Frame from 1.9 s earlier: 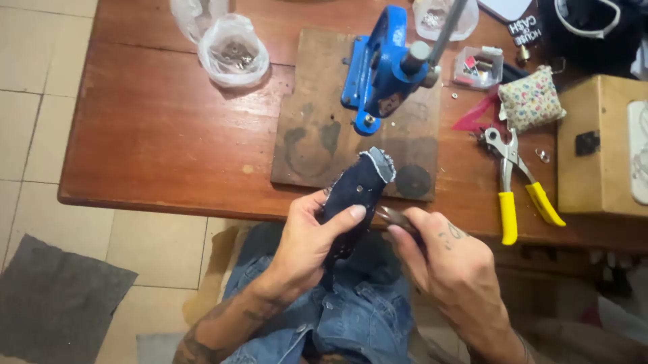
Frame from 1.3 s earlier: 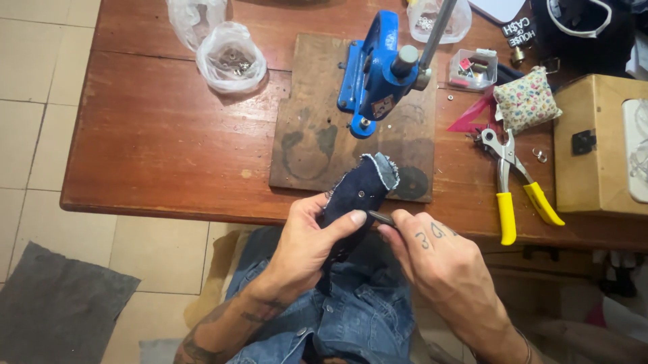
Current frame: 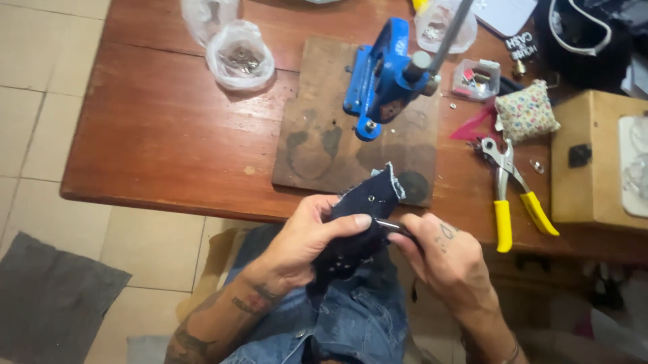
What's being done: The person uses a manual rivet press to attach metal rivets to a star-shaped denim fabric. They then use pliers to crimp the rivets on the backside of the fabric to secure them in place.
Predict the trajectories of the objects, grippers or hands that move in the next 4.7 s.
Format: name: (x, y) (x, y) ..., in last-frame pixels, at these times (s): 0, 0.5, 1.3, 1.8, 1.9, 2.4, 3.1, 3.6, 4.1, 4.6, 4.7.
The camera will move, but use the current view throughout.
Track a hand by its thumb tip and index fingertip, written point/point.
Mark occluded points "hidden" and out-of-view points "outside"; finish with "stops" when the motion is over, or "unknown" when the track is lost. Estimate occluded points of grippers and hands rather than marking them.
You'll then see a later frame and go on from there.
star-shaped denim fabric: (356, 224) (354, 233) (360, 231) (342, 214) (343, 207) (365, 233) (356, 233) outside outside (48, 269) (50, 260)
purple thread snips: (391, 225) (391, 227) (397, 229) (448, 160) (464, 164) stops
left hand: (368, 222)/(371, 219) (371, 226)/(373, 228) (376, 224)/(380, 229) (367, 202)/(361, 207) (367, 200)/(361, 203) (361, 196)/(372, 188) (349, 196)/(361, 193) outside outside outside outside/(11, 249)
right hand: (393, 240)/(401, 223) (394, 240)/(403, 221) (398, 246)/(410, 228) (445, 168)/(462, 149) (441, 159)/(453, 140) (380, 192)/(368, 194) (367, 186)/(370, 201) (278, 129)/(282, 131) (245, 55)/(247, 51) (274, 127)/(290, 100) (334, 153)/(360, 130)

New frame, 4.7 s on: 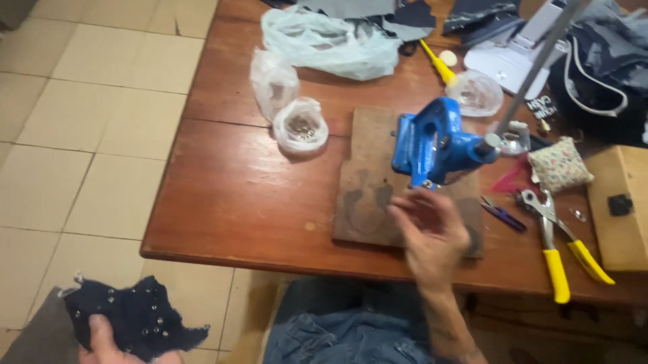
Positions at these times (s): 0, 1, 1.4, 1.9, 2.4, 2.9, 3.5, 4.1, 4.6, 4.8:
star-shaped denim fabric: (132, 316) (238, 259) (433, 267) (425, 275) (423, 281) (449, 255) (437, 225) (430, 214) stops
small metal eyelet: (393, 203) (436, 190) (436, 190) (436, 190) (436, 190) (436, 190) hidden hidden hidden hidden
left hand: (92, 317)/(100, 306) (255, 269)/(240, 264) (440, 293)/(446, 279) (434, 307)/(442, 281) (437, 279)/(408, 213) (427, 226)/(420, 221) (428, 183)/(418, 193) (425, 167)/(413, 170) (422, 174)/(413, 175) (423, 172)/(410, 169)
right hand: (391, 210)/(415, 190) (448, 219)/(489, 193) (424, 321)/(452, 265) (465, 329)/(458, 242) (437, 272)/(435, 271) (427, 213)/(426, 218) (434, 186)/(438, 189) (424, 174)/(433, 173) (426, 176)/(440, 173) (420, 176)/(436, 172)

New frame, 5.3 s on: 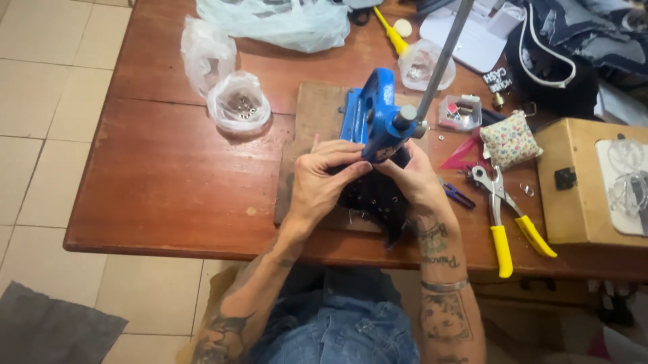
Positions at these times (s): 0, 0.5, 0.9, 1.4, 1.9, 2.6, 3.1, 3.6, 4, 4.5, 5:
star-shaped denim fabric: (377, 197) (373, 209) (382, 218) (405, 209) (411, 190) (411, 186) (414, 196) (394, 205) (402, 200) (410, 201) (406, 204)
small metal washer: hidden hidden hidden hidden hidden hidden hidden hidden (410, 177) (410, 177) (436, 189)
left hand: (370, 166)/(367, 154) (366, 173)/(366, 158) (365, 176)/(364, 159) (367, 180)/(366, 162) (366, 176)/(365, 159) stops
right hand: (364, 156)/(376, 146) (376, 161)/(398, 144) (441, 147)/(445, 138) (442, 138)/(441, 129) (441, 143)/(430, 127) (459, 137)/(458, 127) (461, 148)/(452, 135) (457, 135)/(452, 129) (421, 179)/(421, 171) (421, 175)/(425, 165) (442, 198)/(429, 189)

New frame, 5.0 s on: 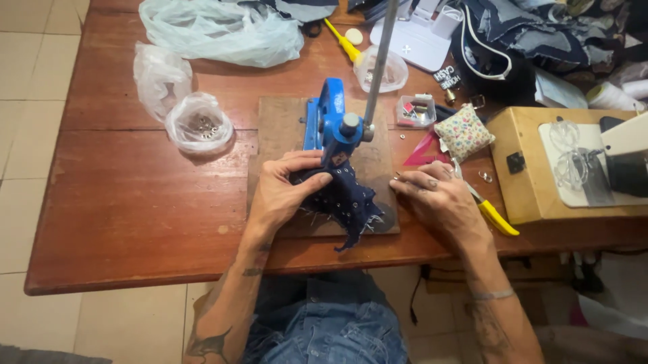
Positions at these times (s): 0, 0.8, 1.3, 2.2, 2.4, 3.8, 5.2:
star-shaped denim fabric: (342, 200) (333, 201) (329, 202) (328, 205) (329, 205) (320, 197) (320, 197)
left hand: (329, 177)/(327, 163) (326, 177)/(323, 159) (324, 176)/(322, 159) (326, 179)/(324, 161) (324, 183)/(319, 150) (434, 355)/outside unknown
right hand: (402, 190)/(389, 184) (330, 162)/(331, 157) (326, 172)/(327, 159) (322, 174)/(325, 159) (327, 176)/(328, 157) (305, 111)/(319, 104) (358, 189)/(358, 166)

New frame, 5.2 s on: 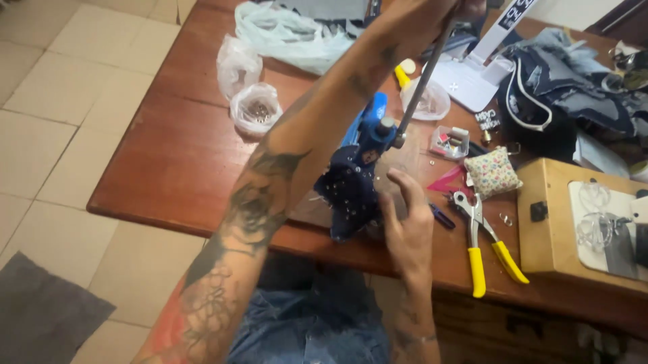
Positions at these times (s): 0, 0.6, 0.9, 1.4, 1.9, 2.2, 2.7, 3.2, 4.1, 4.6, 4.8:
star-shaped denim fabric: (350, 192) (351, 194) (348, 193) (347, 199) (352, 195) (358, 192) (374, 224) (389, 206) (379, 205) (379, 193) (378, 198)
blue manual rivet press: (373, 128) (373, 128) (373, 128) (373, 128) (373, 128) (373, 128) (373, 128) (373, 128) (373, 136) (363, 110) (364, 114)
wooden base board: (362, 177) (362, 177) (362, 177) (362, 177) (362, 177) (362, 177) (362, 177) (362, 177) (352, 168) (345, 140) (347, 146)
right hand: (383, 192)/(388, 172) (355, 247)/(370, 225) (374, 271)/(384, 255) (377, 173)/(386, 152) (355, 161)/(358, 164) (360, 151)/(363, 165) (387, 239)/(394, 221) (456, 262)/(436, 241) (369, 245)/(378, 215) (370, 235)/(379, 209) (376, 224)/(384, 202)

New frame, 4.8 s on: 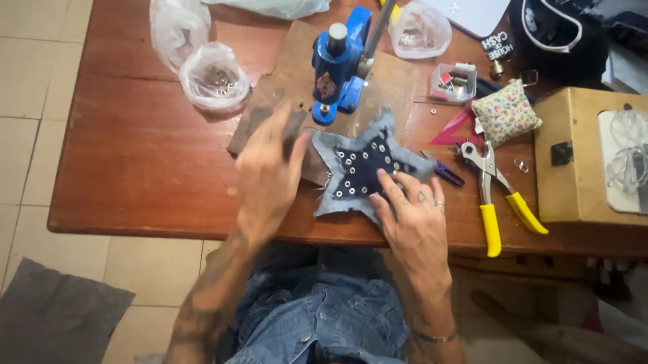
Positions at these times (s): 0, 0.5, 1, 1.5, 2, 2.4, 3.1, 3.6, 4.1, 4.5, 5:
star-shaped denim fabric: (369, 167) (334, 161) (348, 168) (345, 160) stops
left hand: (313, 140)/(298, 112) (302, 173)/(300, 135) (320, 168)/(327, 148) (326, 179)/(328, 153) (321, 182)/(324, 155) (332, 190)/(332, 153) (335, 193)/(328, 151) (322, 178)/(318, 141) (314, 171)/(301, 138) stops
right hand: (370, 197)/(376, 170) (403, 174)/(419, 154) (372, 185)/(381, 162) (346, 193)/(357, 166) (362, 195)/(375, 168) (358, 201)/(371, 176) (359, 191)/(381, 157) (370, 181)/(391, 147) (404, 169)/(411, 153) (397, 167)/(403, 156) (394, 167)/(399, 156)

